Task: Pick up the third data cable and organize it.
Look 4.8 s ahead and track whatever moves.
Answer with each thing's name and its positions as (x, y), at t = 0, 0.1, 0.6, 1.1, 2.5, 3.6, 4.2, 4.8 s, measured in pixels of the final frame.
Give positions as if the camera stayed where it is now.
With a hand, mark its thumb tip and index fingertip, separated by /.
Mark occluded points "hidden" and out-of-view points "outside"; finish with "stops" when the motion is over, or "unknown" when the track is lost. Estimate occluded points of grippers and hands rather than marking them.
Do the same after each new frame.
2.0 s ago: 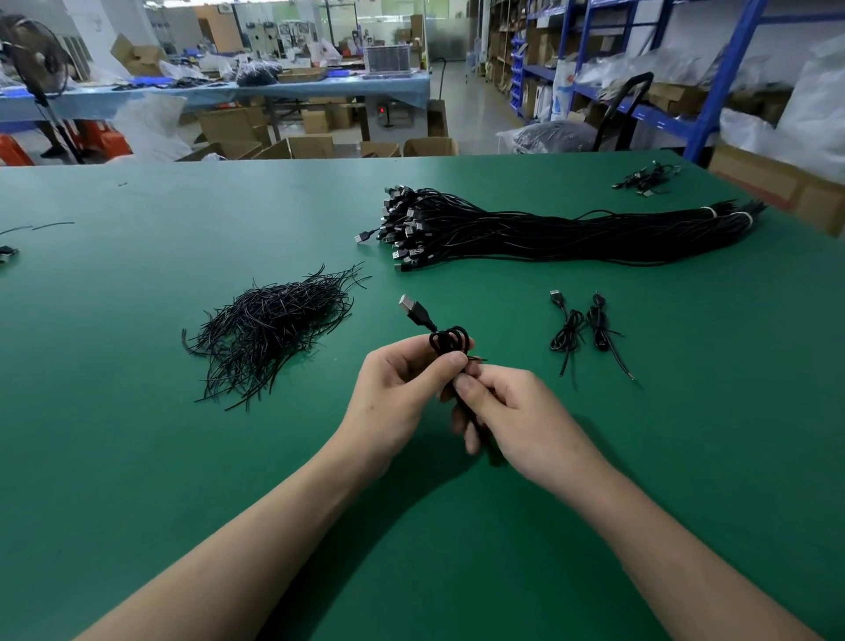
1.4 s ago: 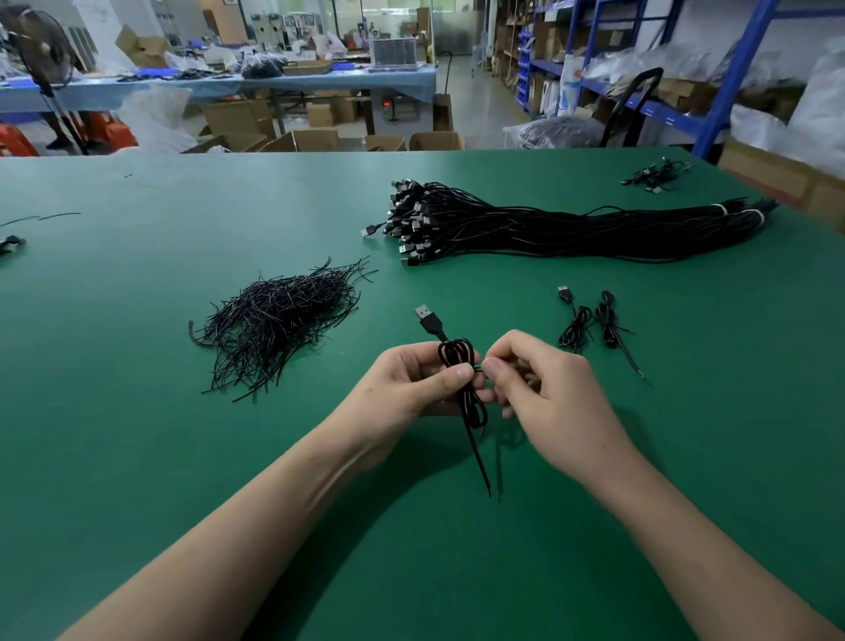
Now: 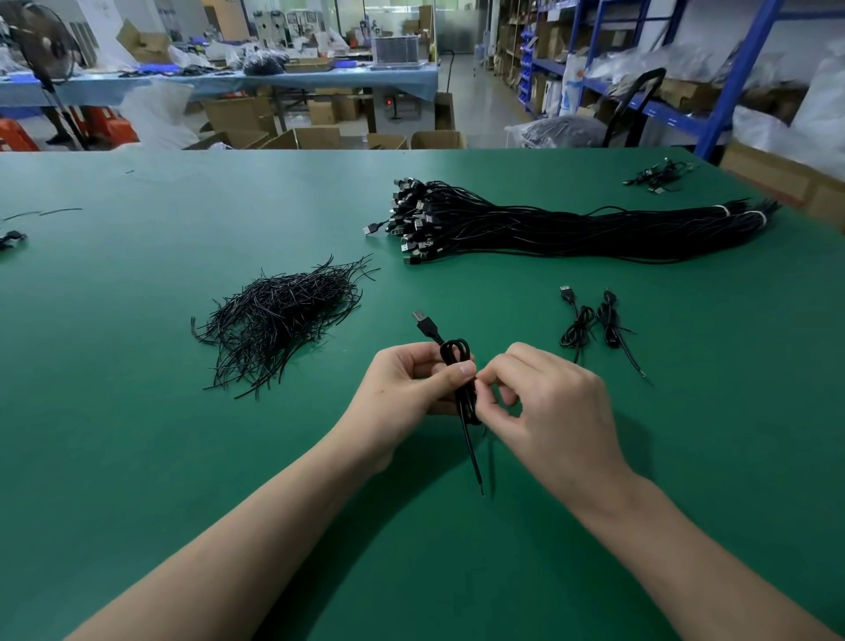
black USB data cable: (462, 382) (456, 380) (468, 387) (477, 398) (482, 368) (479, 353) (478, 366) (479, 360)
left hand: (467, 368)/(466, 372) (462, 366)/(462, 370) (482, 378)/(478, 377) (492, 390)/(463, 400) (471, 358)/(477, 346) (446, 353)/(482, 328) (490, 352)/(478, 350) (461, 364)/(477, 334)
right hand: (488, 381)/(497, 395) (480, 385)/(486, 395) (485, 372)/(485, 395) (485, 389)/(487, 415) (484, 365)/(485, 386) (488, 359)/(491, 380) (501, 351)/(501, 361) (491, 355)/(490, 369)

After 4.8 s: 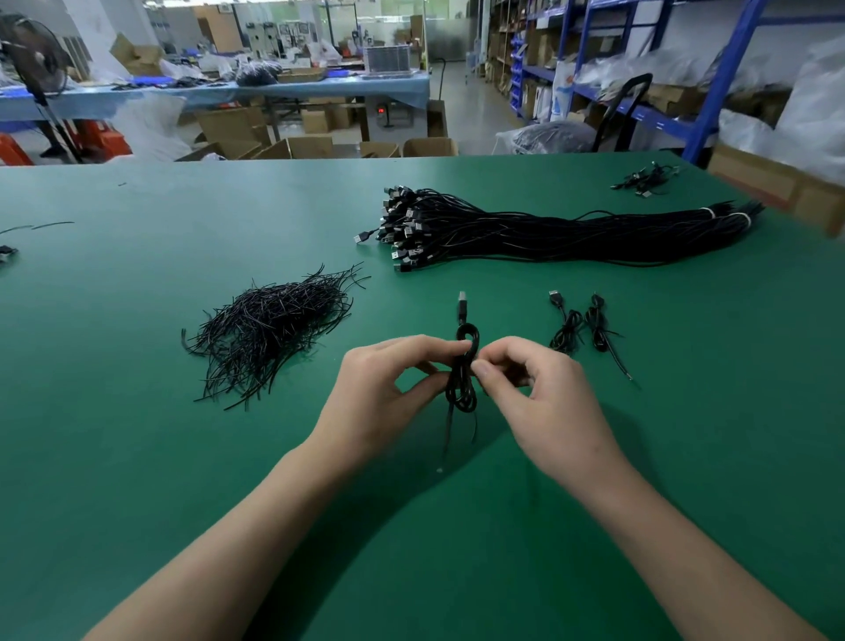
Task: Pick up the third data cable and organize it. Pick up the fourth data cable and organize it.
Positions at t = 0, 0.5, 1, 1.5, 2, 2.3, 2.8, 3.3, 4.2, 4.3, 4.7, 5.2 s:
black USB data cable: (463, 367) (464, 348) (465, 347) (454, 375) (464, 374) (452, 377) (442, 370) (554, 300) (569, 321) stops
left hand: (447, 371)/(461, 342) (475, 359)/(461, 361) (442, 365)/(474, 355) (450, 362)/(453, 356) (464, 356)/(460, 347) (460, 361)/(464, 371) (453, 356)/(458, 357) (437, 343)/(457, 345) (429, 284)/(420, 279) (426, 281)/(410, 265) (417, 271)/(403, 264) (420, 276)/(421, 281)
right hand: (475, 363)/(474, 377) (491, 357)/(491, 367) (487, 358)/(483, 369) (464, 374)/(459, 383) (485, 355)/(488, 372) (477, 360)/(481, 372) (458, 379)/(453, 388) (560, 301)/(570, 325) (539, 274)/(541, 292) (537, 274)/(539, 295) (507, 271)/(530, 292) (489, 247)/(491, 278)

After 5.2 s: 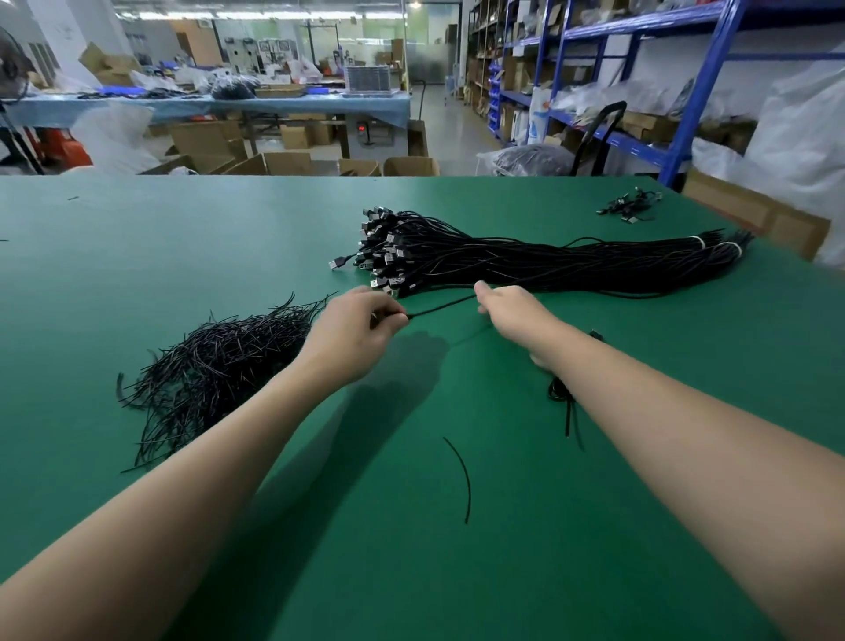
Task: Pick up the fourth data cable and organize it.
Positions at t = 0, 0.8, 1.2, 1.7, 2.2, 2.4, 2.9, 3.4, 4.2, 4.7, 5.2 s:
black USB data cable: (456, 301) (434, 285) (484, 309) (483, 353) (476, 357) (456, 341) (463, 310) (453, 328) (462, 379) (475, 327) (465, 347)
left hand: (402, 312)/(404, 317) (440, 340)/(432, 360) (433, 363)/(439, 393) (449, 439)/(450, 438) (414, 385)/(436, 365) (447, 357)/(488, 285) (416, 308)/(423, 313) (426, 379)/(438, 372) (441, 332)/(424, 322) (446, 359)/(454, 393) (456, 339)/(444, 348)
right hand: (479, 279)/(480, 311) (435, 254)/(411, 265) (484, 270)/(454, 273) (474, 328)/(443, 339) (459, 335)/(450, 360) (426, 332)/(425, 369) (450, 288)/(447, 340) (439, 232)/(401, 261) (439, 332)/(436, 424) (483, 258)/(443, 301) (443, 287)/(458, 350)

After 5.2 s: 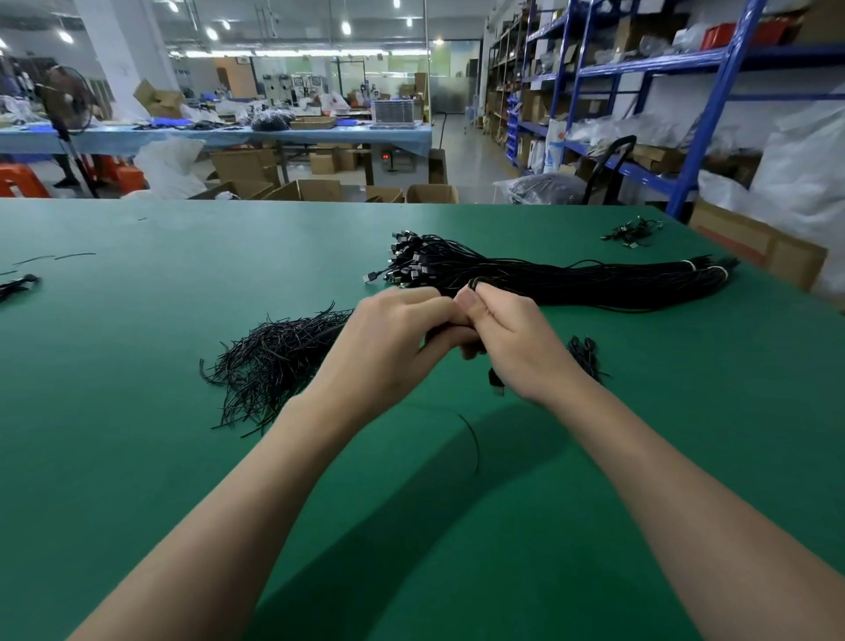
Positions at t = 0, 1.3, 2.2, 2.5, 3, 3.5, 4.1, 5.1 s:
black USB data cable: (478, 330) (466, 345) (488, 403) (494, 420) (483, 410) (480, 425) (467, 432) (467, 406)
left hand: (472, 323)/(463, 331) (454, 373)/(456, 390) (457, 371)/(468, 371) (462, 385)/(465, 385) (457, 382)/(455, 389) (457, 405)/(451, 408) (451, 405)/(438, 417) (456, 389)/(452, 406)
right hand: (463, 289)/(473, 333) (450, 322)/(451, 355) (465, 380)/(480, 417) (468, 388)/(466, 428) (468, 378)/(460, 417) (473, 394)/(456, 429) (469, 407)/(468, 416) (487, 426)/(486, 431)

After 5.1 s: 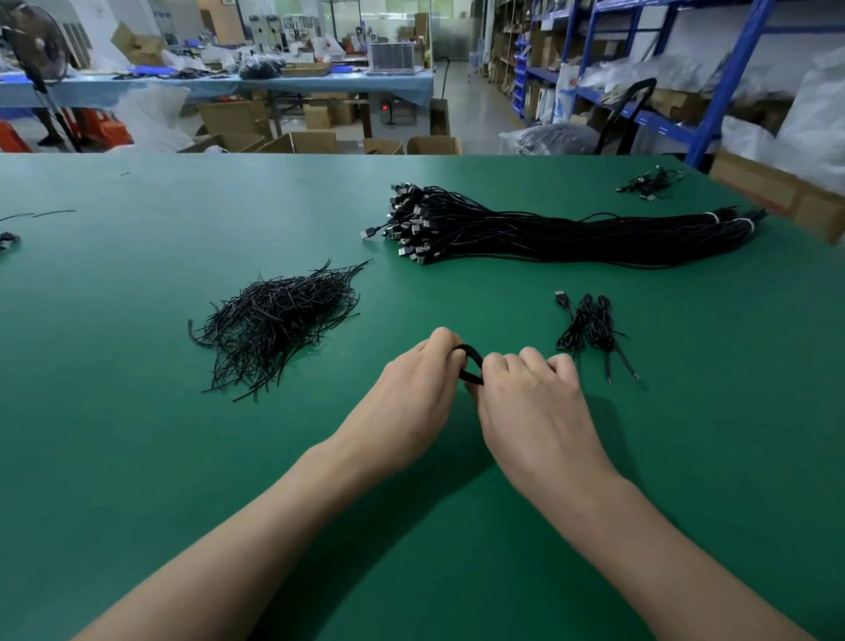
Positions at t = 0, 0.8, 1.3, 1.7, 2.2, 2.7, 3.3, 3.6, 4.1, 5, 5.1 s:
black USB data cable: (471, 367) (475, 381) (487, 387) (496, 386) (455, 323) (486, 366) (560, 319) (532, 348) (484, 382) (478, 369) (475, 366)
black twist tie: (481, 424) (481, 424) (481, 424) (481, 424) (481, 424) (481, 424) (481, 424) (487, 405) (471, 352) (496, 353) (496, 351)
left hand: (460, 349)/(455, 367) (465, 373)/(453, 378) (482, 378)/(464, 384) (467, 384)/(461, 391) (454, 332)/(448, 366) (490, 357)/(496, 395) (449, 356)/(465, 355) (473, 384)/(481, 377) (443, 353)/(445, 358) (480, 373)/(490, 381) (478, 370)/(489, 380)
right hand: (493, 389)/(492, 394) (533, 390)/(504, 403) (498, 390)/(518, 406) (489, 392)/(512, 412) (500, 321)/(480, 332) (487, 339)/(463, 355) (560, 299)/(538, 325) (521, 335)/(524, 363) (474, 372)/(478, 401) (487, 375)/(477, 399) (484, 373)/(472, 391)

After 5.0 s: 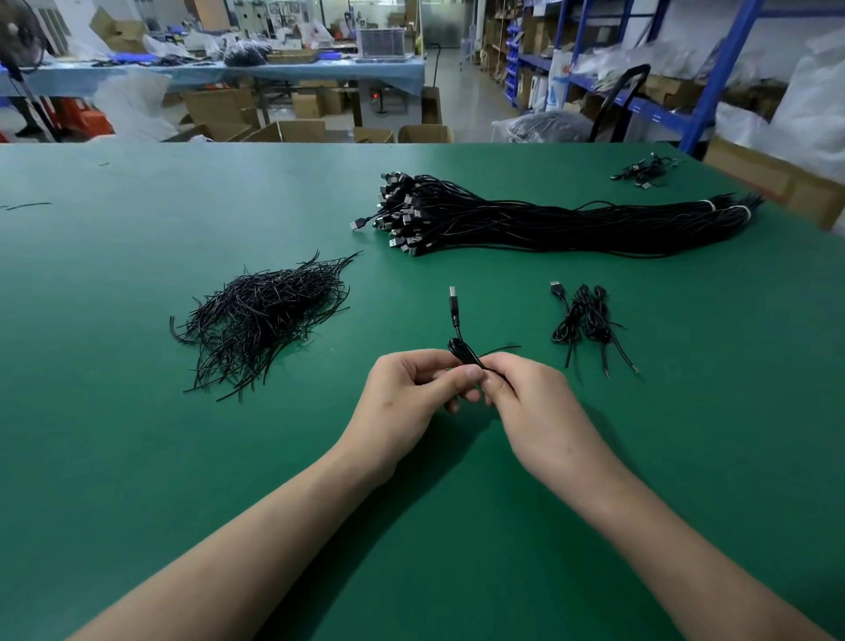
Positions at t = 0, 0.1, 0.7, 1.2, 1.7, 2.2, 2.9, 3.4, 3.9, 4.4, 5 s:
black twist tie: (491, 352) (490, 349) (502, 351) (504, 359) (500, 351) (502, 353) (504, 349) (508, 349) (507, 349) (494, 348) (490, 356)
left hand: (474, 369)/(485, 377) (472, 366)/(483, 376) (475, 368)/(486, 379) (480, 367)/(484, 389) (477, 361)/(488, 382) (478, 365)/(492, 384) (464, 366)/(475, 361) (479, 355)/(477, 358) (478, 349)/(476, 370) (472, 342)/(469, 365) (471, 350)/(475, 376)
right hand: (481, 370)/(471, 396) (479, 369)/(466, 387) (479, 368)/(472, 405) (479, 377)/(475, 414) (482, 367)/(479, 404) (488, 357)/(490, 400) (483, 353)/(487, 399) (481, 358)/(485, 402) (478, 370)/(480, 400) (466, 373)/(457, 402) (492, 351)/(503, 356)

